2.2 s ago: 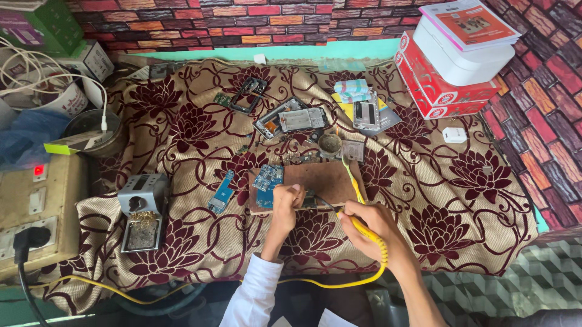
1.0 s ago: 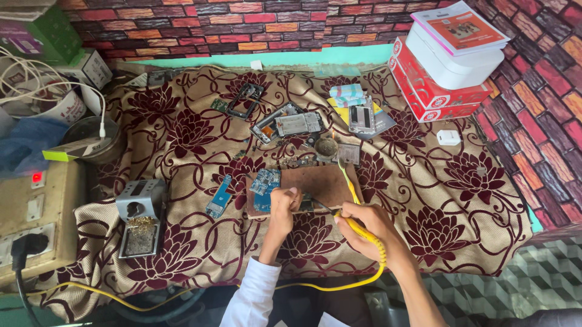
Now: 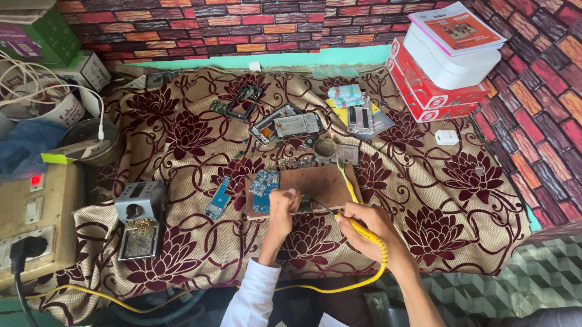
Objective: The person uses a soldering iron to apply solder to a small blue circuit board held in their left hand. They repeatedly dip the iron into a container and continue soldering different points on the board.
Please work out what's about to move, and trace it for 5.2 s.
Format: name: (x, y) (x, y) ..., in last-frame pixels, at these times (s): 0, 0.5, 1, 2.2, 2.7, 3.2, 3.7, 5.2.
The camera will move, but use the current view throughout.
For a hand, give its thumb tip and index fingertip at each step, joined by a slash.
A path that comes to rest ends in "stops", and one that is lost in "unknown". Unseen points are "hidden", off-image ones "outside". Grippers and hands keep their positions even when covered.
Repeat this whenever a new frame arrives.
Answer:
yellow soldering iron: (352, 223) (352, 224) (352, 224) (358, 213) (354, 218) (369, 212) (360, 214) (337, 173)
right hand: (339, 220)/(351, 227) (340, 220)/(350, 225) (340, 222)/(351, 225) (347, 204)/(356, 214) (340, 218)/(352, 221) (361, 208)/(363, 215) (351, 208)/(357, 220) (323, 165)/(327, 172)

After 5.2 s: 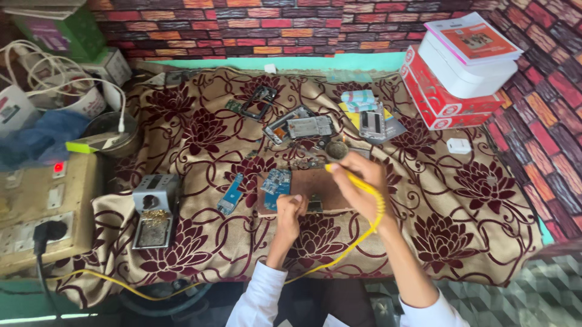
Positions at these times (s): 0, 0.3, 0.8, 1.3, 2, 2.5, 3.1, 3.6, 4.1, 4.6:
yellow soldering iron: (347, 176) (233, 178) (157, 211) (135, 218) (144, 214) stops
yellow-green toothbrush: (359, 193) (359, 193) (359, 193) (359, 193) (352, 188) (366, 192) (360, 200) (362, 206) (350, 217) (338, 220)
left hand: (298, 197)/(291, 213) (286, 199)/(292, 186) (293, 212)/(294, 214) (291, 211)/(293, 217) (282, 202)/(283, 216) (256, 197)/(263, 211) (158, 273)/(180, 275) (308, 241)/(293, 236) (324, 216)/(308, 199) (325, 213)/(311, 198)
right hand: (334, 167)/(338, 174) (215, 180)/(224, 180) (151, 217)/(164, 220) (135, 207)/(114, 199) (357, 195)/(363, 205) (369, 214)/(370, 200) (369, 223)/(363, 218) (368, 227)/(364, 221) (365, 234)/(362, 224) (352, 246)/(348, 229)

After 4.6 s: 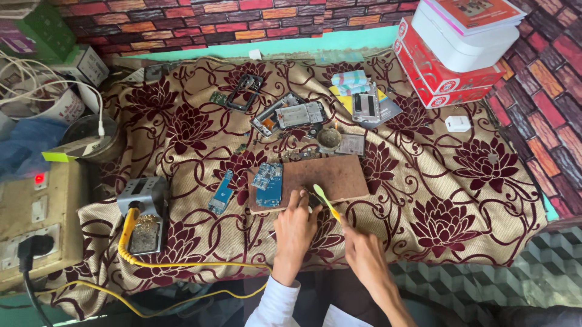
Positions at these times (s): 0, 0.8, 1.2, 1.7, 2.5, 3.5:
yellow-green toothbrush: (334, 212) (334, 220) (364, 214) (339, 228) (341, 245) (358, 219)
small blue-green circuit board: (314, 199) (313, 200) (316, 197) (315, 205) (319, 208) (326, 209)
green screwdriver with white cap: (308, 210) (308, 206) (303, 209) (287, 227) (287, 236) (292, 243)
left hand: (319, 206)/(303, 191) (319, 207)/(307, 192) (315, 200)/(310, 197) (306, 208)/(309, 219) (305, 214)/(311, 226) (313, 217)/(318, 215)
right hand: (350, 238)/(344, 220) (351, 249)/(344, 224) (374, 240)/(374, 222) (352, 251)/(352, 232) (356, 266)/(356, 249) (364, 243)/(370, 224)

